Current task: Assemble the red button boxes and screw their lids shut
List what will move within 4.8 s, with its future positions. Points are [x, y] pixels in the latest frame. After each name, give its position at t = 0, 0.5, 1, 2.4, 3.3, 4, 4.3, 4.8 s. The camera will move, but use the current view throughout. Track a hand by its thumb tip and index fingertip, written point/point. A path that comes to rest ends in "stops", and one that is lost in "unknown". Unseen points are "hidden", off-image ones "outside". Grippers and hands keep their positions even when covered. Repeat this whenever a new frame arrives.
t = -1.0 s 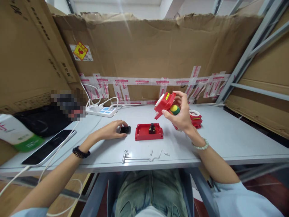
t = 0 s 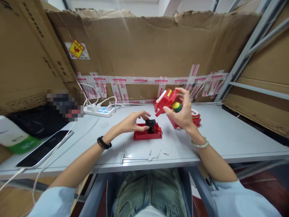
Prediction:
red box lid with white ring: [165, 101] [165, 101] [165, 101] [165, 102] [165, 101] [165, 101] [163, 102] [151, 108]
green and yellow screwdriver: [177, 107] [176, 107] [176, 107] [176, 107] [176, 107] [176, 107] [176, 107] [170, 112]
left hand: [148, 128]/[151, 117] [149, 129]/[152, 118] [148, 127]/[150, 117] [145, 124]/[144, 114] [150, 126]/[152, 115] [150, 126]/[152, 116] [152, 123]/[150, 109] [150, 123]/[151, 102]
right hand: [164, 108]/[175, 90] [163, 108]/[175, 90] [163, 109]/[174, 91] [164, 108]/[174, 90] [164, 108]/[175, 90] [164, 108]/[175, 90] [163, 108]/[173, 91] [158, 114]/[163, 97]

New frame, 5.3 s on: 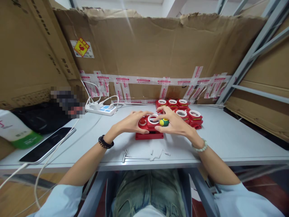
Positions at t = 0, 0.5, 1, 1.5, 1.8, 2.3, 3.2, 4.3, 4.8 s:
green and yellow screwdriver: [164, 122] [164, 124] [164, 124] [164, 124] [164, 125] [164, 125] [161, 124] [182, 109] [158, 134]
left hand: [149, 132]/[154, 115] [147, 134]/[153, 118] [148, 135]/[153, 118] [148, 135]/[153, 118] [148, 135]/[153, 118] [148, 135]/[153, 119] [151, 138]/[152, 123] [157, 137]/[155, 124] [154, 135]/[152, 126]
right hand: [156, 128]/[153, 123] [158, 131]/[155, 125] [159, 130]/[155, 125] [158, 130]/[153, 125] [159, 130]/[153, 125] [159, 130]/[153, 125] [155, 131]/[154, 127] [170, 102]/[170, 107] [151, 126]/[158, 131]

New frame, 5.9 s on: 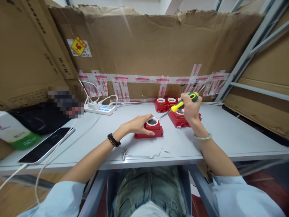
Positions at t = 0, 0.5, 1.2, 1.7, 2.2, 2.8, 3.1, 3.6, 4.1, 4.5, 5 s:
green and yellow screwdriver: [179, 105] [173, 106] [171, 107] [162, 102] [159, 102] stops
right hand: [181, 94]/[182, 101] [176, 98]/[179, 103] [172, 99]/[176, 104] [157, 92]/[160, 89] [155, 98]/[156, 89] [156, 96]/[156, 88] [156, 97]/[157, 89] [157, 98]/[158, 88] [159, 96]/[157, 87] [155, 98]/[157, 92] [155, 97]/[157, 91]

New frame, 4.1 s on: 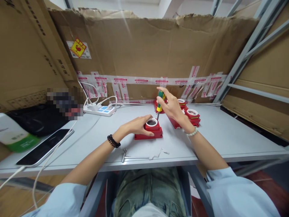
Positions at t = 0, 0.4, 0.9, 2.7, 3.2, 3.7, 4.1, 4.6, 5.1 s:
green and yellow screwdriver: [159, 104] [159, 105] [159, 105] [156, 108] [134, 130] [142, 123] [172, 103] [167, 107] [165, 108]
small silver screw: [126, 151] [126, 151] [126, 151] [126, 151] [126, 151] [130, 143] [156, 124] [159, 128] [160, 128]
left hand: [154, 135]/[152, 123] [154, 135]/[152, 123] [154, 135]/[152, 123] [154, 135]/[154, 123] [146, 130]/[145, 129] unknown
right hand: [159, 98]/[157, 89] [154, 99]/[156, 93] [154, 99]/[156, 92] [154, 102]/[159, 93] [131, 132]/[135, 120] [139, 124]/[144, 110] [168, 96]/[175, 88] [164, 101]/[167, 93] [161, 104]/[163, 97]

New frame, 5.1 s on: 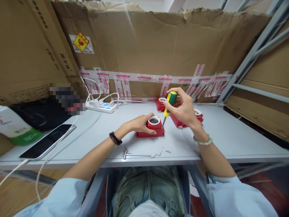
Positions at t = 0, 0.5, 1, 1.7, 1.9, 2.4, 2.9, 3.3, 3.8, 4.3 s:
right hand: [165, 103]/[167, 95] [162, 105]/[165, 97] [165, 101]/[168, 96] [169, 100]/[171, 96] [165, 101]/[168, 96] [163, 102]/[164, 95] [164, 102]/[163, 93] [162, 103]/[164, 97] [160, 104]/[164, 98] [159, 106]/[163, 99]

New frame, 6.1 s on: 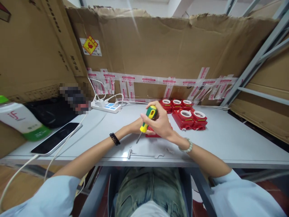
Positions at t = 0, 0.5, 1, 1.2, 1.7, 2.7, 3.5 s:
red box lid with white ring: [153, 128] [156, 127] [159, 125] stops
green and yellow screwdriver: [146, 123] [139, 127] [158, 111] [165, 105] [160, 108] [155, 106] [152, 104]
small silver screw: [131, 148] [131, 147] [141, 129] [147, 119] [149, 122] hidden hidden
right hand: [142, 116]/[148, 110] [134, 122]/[140, 116] [155, 103]/[162, 99] [164, 96]/[170, 95] [158, 101]/[163, 99] [152, 101]/[154, 93] [149, 101]/[149, 89]

